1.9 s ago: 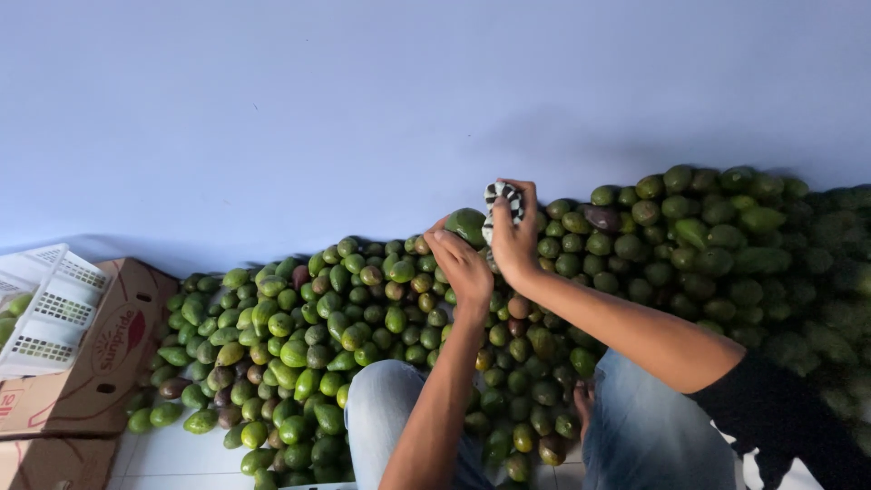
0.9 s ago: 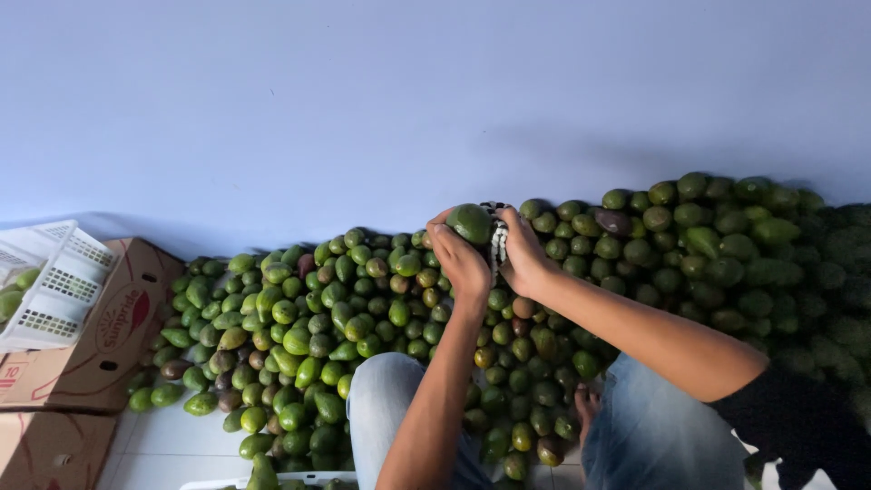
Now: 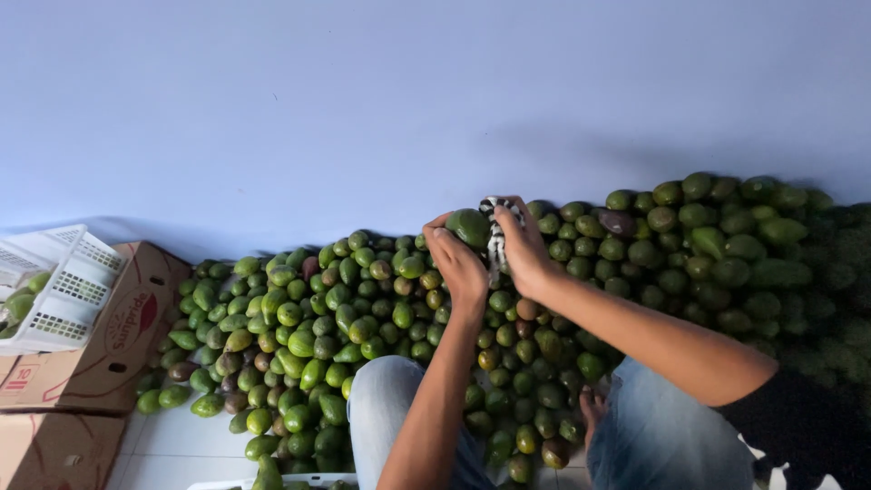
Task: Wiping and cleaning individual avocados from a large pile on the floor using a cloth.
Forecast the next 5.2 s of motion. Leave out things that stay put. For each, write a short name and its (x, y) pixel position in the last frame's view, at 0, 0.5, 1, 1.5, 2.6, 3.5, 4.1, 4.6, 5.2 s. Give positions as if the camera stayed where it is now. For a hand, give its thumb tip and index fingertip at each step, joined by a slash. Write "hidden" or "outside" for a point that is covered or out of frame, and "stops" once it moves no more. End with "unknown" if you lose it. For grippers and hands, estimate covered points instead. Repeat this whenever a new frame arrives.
large dark green avocado: (467, 229) (462, 233) (473, 229) (484, 226) (472, 228) (473, 224) (474, 226) (480, 227) (483, 231)
black and white checkered cloth: (497, 229) (490, 231) (480, 234) (516, 218) (507, 229) (504, 217) (503, 224) (508, 226) (498, 203)
left hand: (434, 229)/(458, 216) (444, 232)/(467, 226) (450, 227)/(475, 228) (445, 229)/(468, 219) (438, 229)/(468, 213) (445, 228)/(460, 213) (443, 229)/(464, 212) (449, 230)/(469, 214) (452, 230)/(473, 218)
right hand: (493, 202)/(489, 198) (482, 229)/(472, 208) (474, 233)/(463, 211) (517, 205)/(504, 198) (508, 207)/(499, 206) (504, 199)/(501, 191) (514, 209)/(509, 204) (510, 206)/(504, 209) (485, 189)/(482, 192)

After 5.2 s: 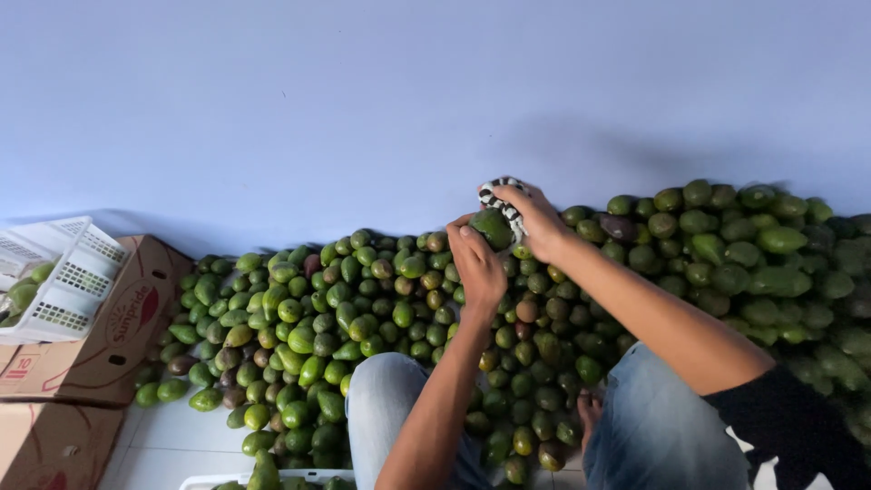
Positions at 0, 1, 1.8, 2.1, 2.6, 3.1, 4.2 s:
black and white checkered cloth: (505, 201) (486, 232) (515, 217) (524, 207) (519, 211) (511, 213) (509, 209)
left hand: (459, 226)/(480, 215) (465, 231)/(488, 228) (459, 215)/(478, 210) (469, 217)/(491, 202) (454, 214)/(471, 205) (450, 214)/(472, 202) (447, 212)/(468, 198)
right hand: (492, 186)/(489, 189) (482, 236)/(474, 213) (529, 192)/(515, 197) (535, 184)/(525, 192) (524, 190)/(522, 196) (512, 190)/(517, 184) (497, 196)/(509, 180)

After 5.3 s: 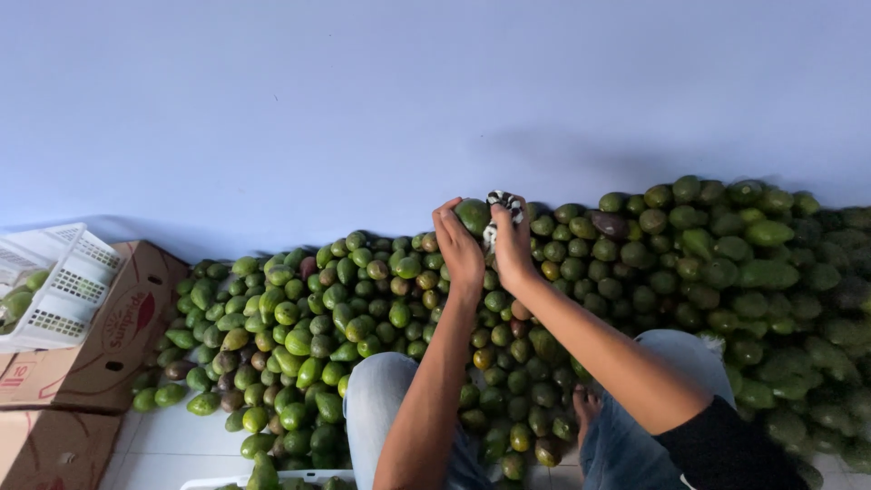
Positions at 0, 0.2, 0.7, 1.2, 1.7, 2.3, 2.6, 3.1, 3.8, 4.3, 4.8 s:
large dark green avocado: (471, 218) (478, 220) (464, 234) (453, 245) (458, 249) (430, 236) (377, 253) (304, 388) outside stops
black and white checkered cloth: (501, 212) (494, 200) (472, 236) (549, 232) (609, 248) (598, 265) stops
left hand: (440, 212)/(460, 200) (444, 211)/(466, 202) (439, 225)/(455, 223) (432, 244)/(442, 235) (440, 247)/(447, 241) (401, 231)/(417, 225) (351, 242)/(367, 238) unknown
right hand: (465, 215)/(477, 199) (474, 193)/(484, 179) (465, 244)/(456, 222) (565, 200)/(544, 212) (599, 252)/(616, 236) (496, 262)/(502, 254) (413, 256)/(399, 243) (353, 420)/(353, 413) (364, 406)/(357, 412) (425, 282)/(422, 271) (398, 273)/(394, 249)

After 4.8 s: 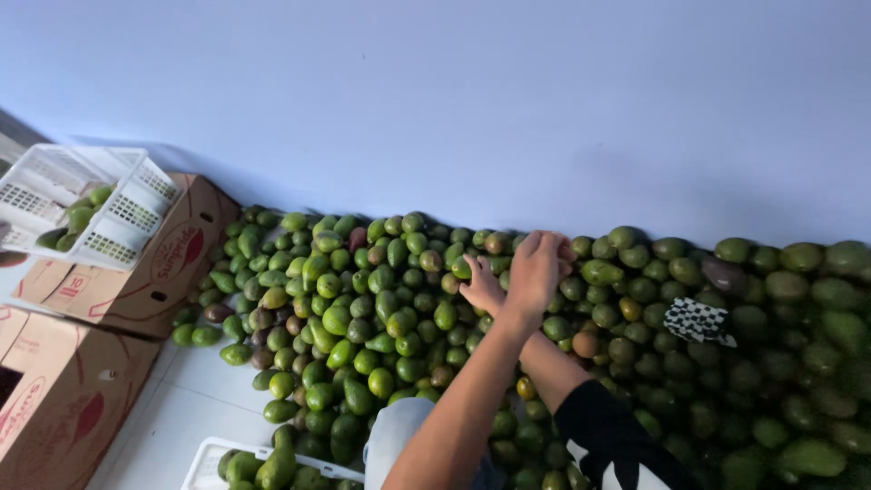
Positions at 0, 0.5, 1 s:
small light green avocado: (463, 267) (458, 264) (536, 235)
left hand: (556, 236)/(568, 245) (549, 229)/(565, 238) (516, 214)/(525, 216)
right hand: (463, 284)/(463, 254) (456, 277)/(450, 262) (544, 243)/(547, 223)

